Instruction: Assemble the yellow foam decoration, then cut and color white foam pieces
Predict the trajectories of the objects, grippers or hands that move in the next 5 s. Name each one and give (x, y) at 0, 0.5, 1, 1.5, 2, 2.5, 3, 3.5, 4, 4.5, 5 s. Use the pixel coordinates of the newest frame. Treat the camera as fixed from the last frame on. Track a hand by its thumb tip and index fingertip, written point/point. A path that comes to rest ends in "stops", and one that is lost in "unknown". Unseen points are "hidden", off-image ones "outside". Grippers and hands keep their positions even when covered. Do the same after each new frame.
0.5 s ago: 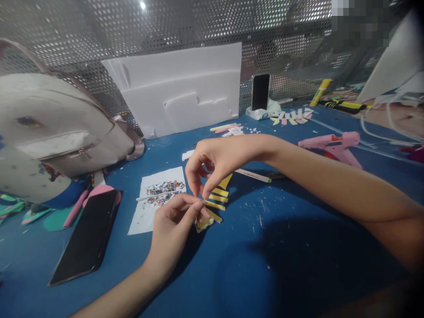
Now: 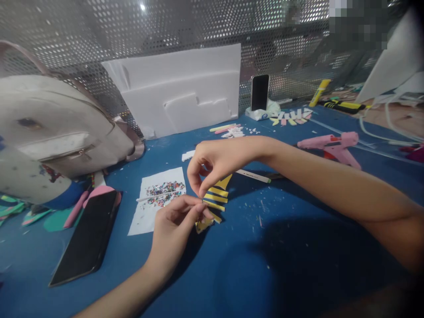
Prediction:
left hand: (204, 202)/(206, 210) (194, 196)/(202, 194) (192, 191)/(192, 194) (192, 190)/(192, 194) (191, 191)/(192, 195) (193, 192)/(193, 195) (208, 206)/(209, 213) (197, 198)/(198, 203) (208, 205)/(209, 208) (210, 208)/(210, 209) (209, 208)/(211, 208)
right hand: (203, 200)/(203, 197) (197, 192)/(199, 192) (188, 187)/(193, 190) (205, 239)/(211, 231) (214, 220)/(212, 223) (213, 225)/(213, 223) (230, 211)/(226, 212) (212, 195)/(213, 193) (213, 204)/(215, 201) (212, 207)/(218, 208) (211, 211)/(219, 208)

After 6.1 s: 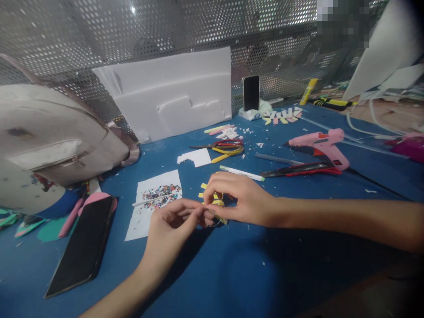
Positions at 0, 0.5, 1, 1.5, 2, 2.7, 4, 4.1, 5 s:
left hand: (206, 207)/(209, 213) (208, 207)/(209, 215) (208, 206)/(211, 213) (211, 209)/(212, 216) (212, 211)/(213, 219) (209, 208)/(209, 218) (209, 210)/(211, 220) (209, 209)/(210, 219) (201, 214)/(206, 217)

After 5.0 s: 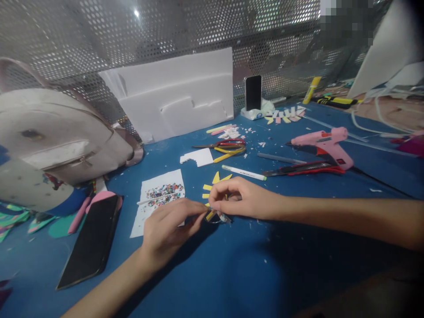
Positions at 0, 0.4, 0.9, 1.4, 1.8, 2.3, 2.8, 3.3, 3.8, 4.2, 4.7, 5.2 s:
yellow foam fishbone decoration: (213, 196) (219, 198) (220, 198) (221, 199) (221, 199) (220, 198) (220, 197) (220, 197) (221, 198) stops
left hand: (204, 212)/(208, 214) (200, 212)/(205, 214) (201, 211)/(207, 215) (205, 210)/(209, 214) (211, 209)/(212, 216) (211, 208)/(209, 216) (210, 205)/(207, 217) (211, 205)/(209, 219) (210, 205)/(209, 216) (211, 208)/(208, 216) (213, 208)/(208, 216) (214, 210)/(208, 218)
right hand: (212, 210)/(214, 211) (211, 212)/(215, 216) (213, 212)/(212, 211) (218, 210)/(219, 209) (219, 208)/(220, 208) (218, 207)/(220, 207) (217, 205)/(219, 205) (220, 208)/(222, 209) (220, 206)/(220, 207) (221, 210)/(218, 209) (242, 197)/(236, 195) (380, 149)/(398, 130)

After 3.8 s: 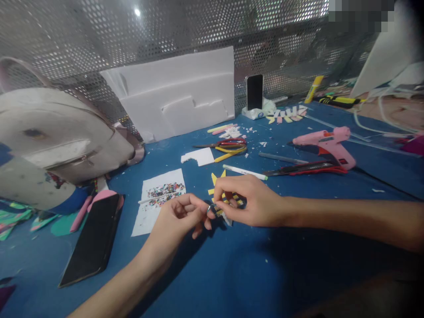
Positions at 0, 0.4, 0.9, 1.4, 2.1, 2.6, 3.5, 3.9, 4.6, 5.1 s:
pink hot glue gun: (327, 140) (327, 140) (327, 140) (327, 140) (338, 136) (323, 150) (278, 192) stops
left hand: (211, 204)/(210, 215) (212, 207)/(209, 215) (214, 208)/(209, 216) (215, 209)/(209, 218) stops
right hand: (222, 205)/(222, 207) (222, 210)/(219, 208) (244, 196)/(237, 194) (383, 149)/(402, 129) (327, 140)/(327, 152) unknown

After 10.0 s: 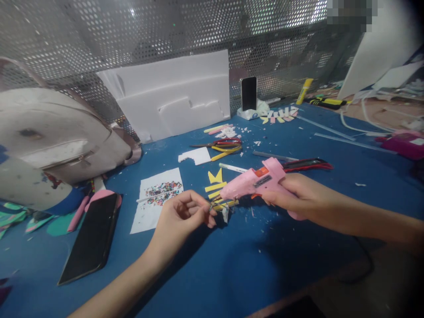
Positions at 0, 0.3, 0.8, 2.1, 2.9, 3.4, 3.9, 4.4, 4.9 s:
yellow foam fishbone decoration: (218, 195) (218, 195) (219, 195) (220, 195) (221, 194) (221, 193) (221, 192) (215, 187) (217, 187)
pink hot glue gun: (259, 182) (264, 181) (265, 187) hidden (313, 100) (288, 135) (284, 134) stops
left hand: (214, 205)/(209, 214) (214, 204)/(209, 213) (215, 204)/(209, 213) (214, 205)/(209, 214) (214, 205)/(209, 213) (212, 205)/(209, 215) (214, 209)/(211, 217) (216, 210)/(212, 218) (217, 212)/(214, 221)
right hand: (261, 198)/(278, 210) (262, 196)/(278, 209) (262, 204)/(288, 218) unknown

